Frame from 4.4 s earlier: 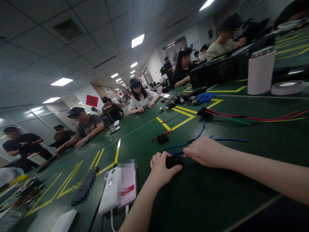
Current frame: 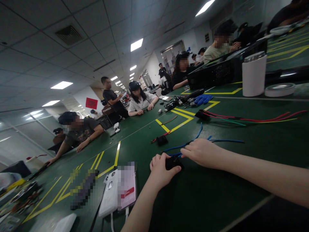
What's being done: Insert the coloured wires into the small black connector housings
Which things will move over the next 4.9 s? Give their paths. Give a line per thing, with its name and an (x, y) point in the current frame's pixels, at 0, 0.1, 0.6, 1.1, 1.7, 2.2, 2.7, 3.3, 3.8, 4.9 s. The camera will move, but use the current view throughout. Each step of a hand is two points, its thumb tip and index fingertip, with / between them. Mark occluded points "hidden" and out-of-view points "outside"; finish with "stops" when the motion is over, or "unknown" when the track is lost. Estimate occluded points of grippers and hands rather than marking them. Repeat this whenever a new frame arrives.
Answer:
black connector with blue wires: (175, 160) (175, 161) (175, 161) (175, 161) (176, 162) (173, 159) (178, 160) (167, 141) stops
black connector with red, green and yellow wires: (204, 115) (204, 115) (204, 115) (204, 115) (204, 115) (204, 115) (204, 115) (204, 115) (204, 113) (176, 164)
left hand: (179, 168)/(171, 160) (179, 168)/(171, 160) (179, 168)/(170, 161) (179, 169)/(171, 161) (180, 170)/(174, 162) (177, 165)/(169, 156) (172, 168)/(166, 154) (173, 165)/(166, 150) (175, 166)/(167, 150) (177, 175)/(174, 161)
right hand: (183, 155)/(186, 155) (184, 155)/(186, 155) (186, 159)/(189, 159) (183, 145)/(181, 146) (180, 152)/(174, 143) (178, 165)/(169, 155) (183, 169)/(175, 158) (171, 146)/(162, 136) (199, 112)/(205, 111) (177, 157)/(186, 159)

